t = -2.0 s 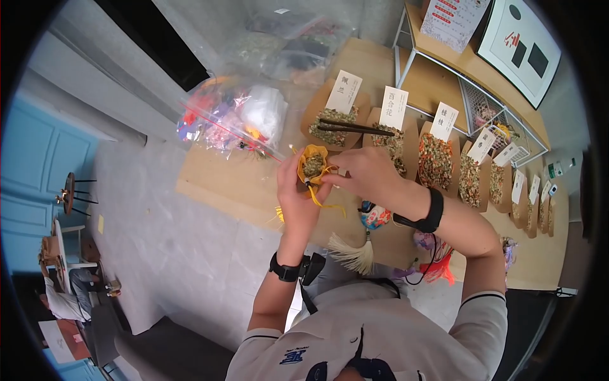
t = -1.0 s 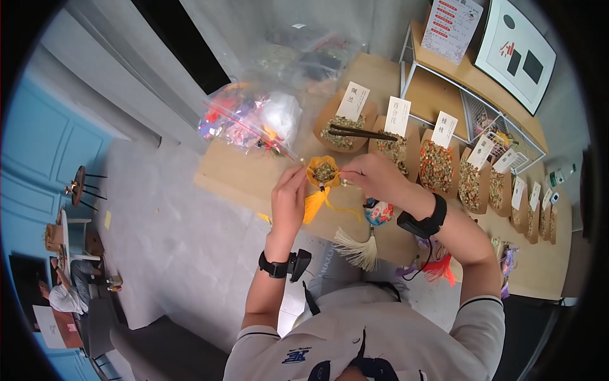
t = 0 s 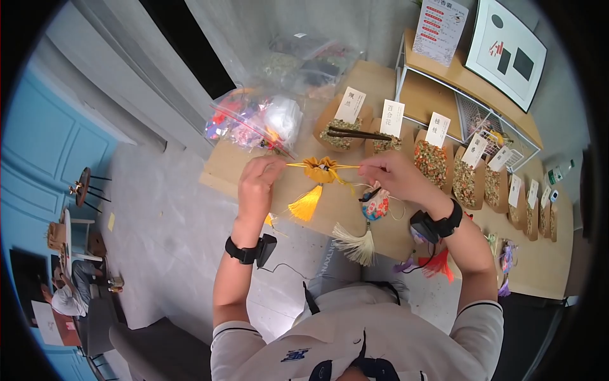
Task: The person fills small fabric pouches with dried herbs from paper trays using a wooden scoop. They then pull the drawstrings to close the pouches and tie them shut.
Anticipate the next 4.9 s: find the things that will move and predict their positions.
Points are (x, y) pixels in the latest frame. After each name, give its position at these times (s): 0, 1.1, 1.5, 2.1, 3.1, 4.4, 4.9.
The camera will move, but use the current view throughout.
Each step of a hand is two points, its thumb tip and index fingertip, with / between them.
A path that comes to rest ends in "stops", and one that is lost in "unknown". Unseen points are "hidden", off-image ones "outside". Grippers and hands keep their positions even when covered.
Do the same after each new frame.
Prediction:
pink and red pouch with red tassel: (466, 227) (466, 227) (466, 227) (466, 227) (459, 229) (472, 263) (476, 263)
pink and lilac pouch with purple tassel: (420, 234) (420, 234) (420, 234) (420, 234) (427, 220) (419, 218) (419, 218)
left hand: (275, 171)/(282, 163) (307, 172)/(309, 155) (332, 194)/(333, 177) (374, 229)/(374, 210) (431, 242)/(438, 227) (462, 249)/(467, 244) (466, 267)/(471, 264)
right hand: (365, 170)/(363, 175) (361, 171)/(363, 176) (423, 162)/(420, 159) (423, 258)/(431, 243) (453, 237)/(473, 219) (479, 255)/(481, 251) (487, 252)/(487, 250)

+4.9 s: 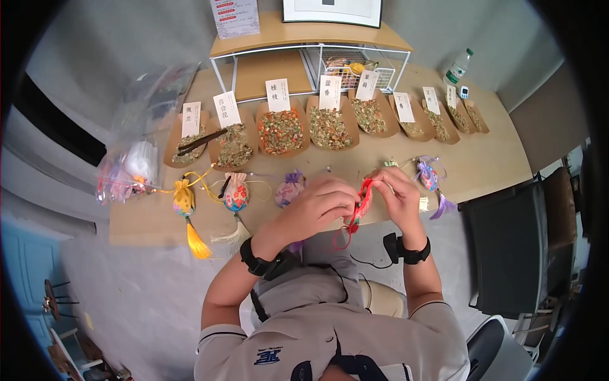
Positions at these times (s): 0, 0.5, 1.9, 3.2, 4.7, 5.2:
pink and red pouch with red tassel: (363, 201) (349, 209) (328, 122) (336, 106) (336, 112) (331, 113)
left hand: (347, 213)/(350, 206) (340, 206)/(342, 198) (329, 146)/(317, 112) (336, 107)/(323, 90) (330, 100)/(323, 91) (325, 104)/(318, 95)
right hand: (374, 183)/(373, 181) (369, 212)/(368, 205) (340, 116)/(337, 106) (335, 126)/(336, 111) (331, 134)/(329, 126) (341, 120)/(336, 117)

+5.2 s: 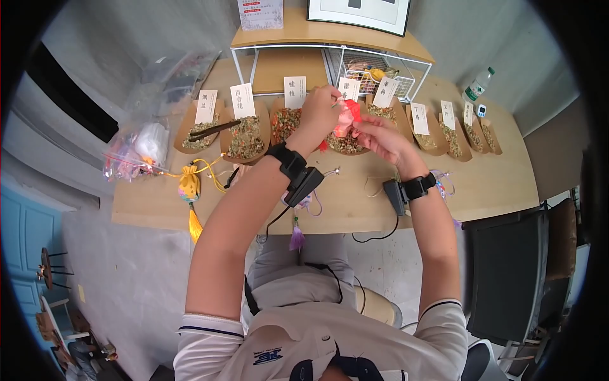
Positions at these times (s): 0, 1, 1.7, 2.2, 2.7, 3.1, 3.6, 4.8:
pink and red pouch with red tassel: (346, 116) (350, 141) (355, 191) (347, 194) (339, 192) stops
pink and lilac pouch with purple tassel: (303, 197) (303, 197) (303, 197) (295, 185) (322, 199) (310, 203) (317, 215) (306, 226)
left hand: (342, 107)/(336, 97) (349, 153)/(343, 121) (362, 188)/(354, 159) (309, 204)/(298, 174) (321, 216)/(317, 188) (300, 205)/(302, 193) (293, 212)/(295, 206) (290, 227)/(294, 222)
right hand: (356, 125)/(351, 120) (365, 123)/(363, 123) (387, 178)/(386, 170) (367, 173)/(368, 165) (323, 200)/(329, 181) (315, 206)/(316, 193) (327, 198)/(325, 196) (325, 226)/(323, 221)

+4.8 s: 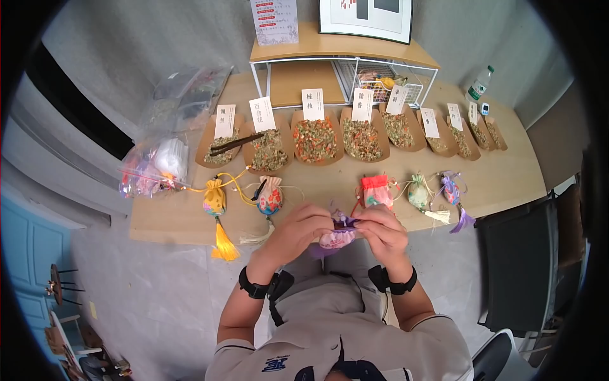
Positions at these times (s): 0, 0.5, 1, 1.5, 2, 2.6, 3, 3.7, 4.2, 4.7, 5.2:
pink and lilac pouch with purple tassel: (337, 232) (330, 241) (337, 199) (311, 139) (321, 129) (321, 127) (318, 124) (314, 114) (317, 117) (320, 114) (315, 118)
left hand: (325, 234)/(329, 228) (326, 241)/(333, 230) (336, 224)/(318, 181) (311, 158)/(297, 131) (316, 123)/(313, 115) (319, 127)/(317, 112) (315, 117)/(316, 109) (296, 111)/(305, 113) (306, 114)/(315, 116) (303, 119)/(304, 120) (304, 116)/(309, 117)
right hand: (357, 229)/(356, 225) (351, 243)/(350, 228) (357, 189)/(355, 185) (317, 126)/(315, 121) (322, 125)/(320, 126) (323, 123)/(318, 123) (321, 122)/(314, 121) (320, 112)/(315, 109) (319, 114)/(313, 109) (317, 116)/(308, 118) (323, 120)/(316, 116)

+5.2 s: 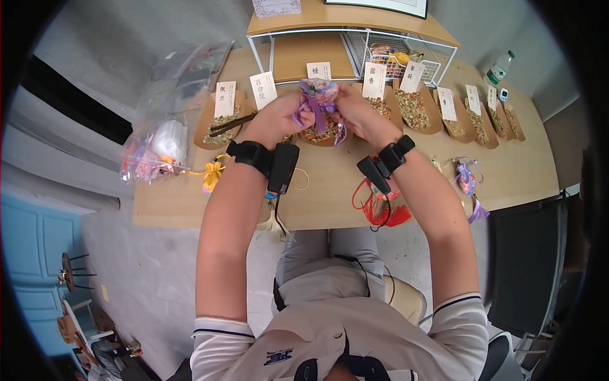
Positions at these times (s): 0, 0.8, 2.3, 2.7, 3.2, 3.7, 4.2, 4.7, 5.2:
left hand: (309, 92)/(314, 94) (327, 96)/(310, 82) (309, 86)/(310, 77) (309, 86)/(309, 76) (314, 104)/(307, 70) (306, 95)/(304, 76) (310, 103)/(306, 82) (304, 101)/(308, 84) (309, 99)/(309, 91)
right hand: (329, 96)/(322, 92) (322, 96)/(316, 94) (315, 93)/(315, 88) (323, 88)/(324, 86) (326, 77)/(323, 75) (327, 86)/(326, 83) (325, 93)/(323, 79) (321, 89)/(320, 76) (324, 83)/(323, 81)

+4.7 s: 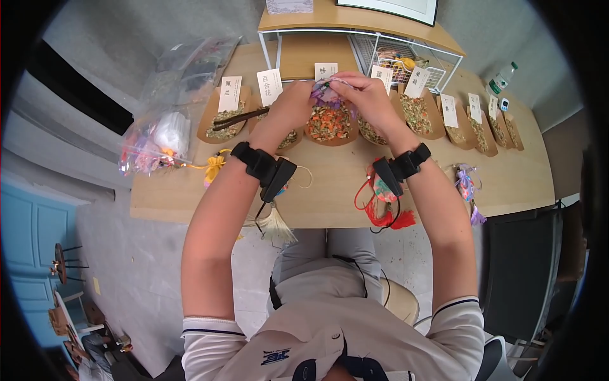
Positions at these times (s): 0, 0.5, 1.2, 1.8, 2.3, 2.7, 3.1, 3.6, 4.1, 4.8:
pink and lilac pouch with purple tassel: (327, 94) (330, 96) (329, 94) (335, 86) (339, 87) (340, 91) (337, 95) stops
left hand: (311, 100)/(316, 83) (317, 99)/(317, 91) (320, 91)/(320, 82) (320, 92)/(322, 74) (315, 83)/(318, 82) (318, 77)/(322, 84) (327, 92)/(329, 95) (320, 90)/(324, 92) (321, 88)/(327, 90) (317, 112)/(322, 99)
right hand: (331, 89)/(330, 76) (333, 83)/(332, 81) (334, 96)/(338, 84) (335, 91)/(339, 83) (352, 93)/(335, 75) (353, 97)/(336, 81) (355, 98)/(337, 85) (350, 91)/(336, 83) (343, 85)/(340, 80) (343, 83)/(337, 75)

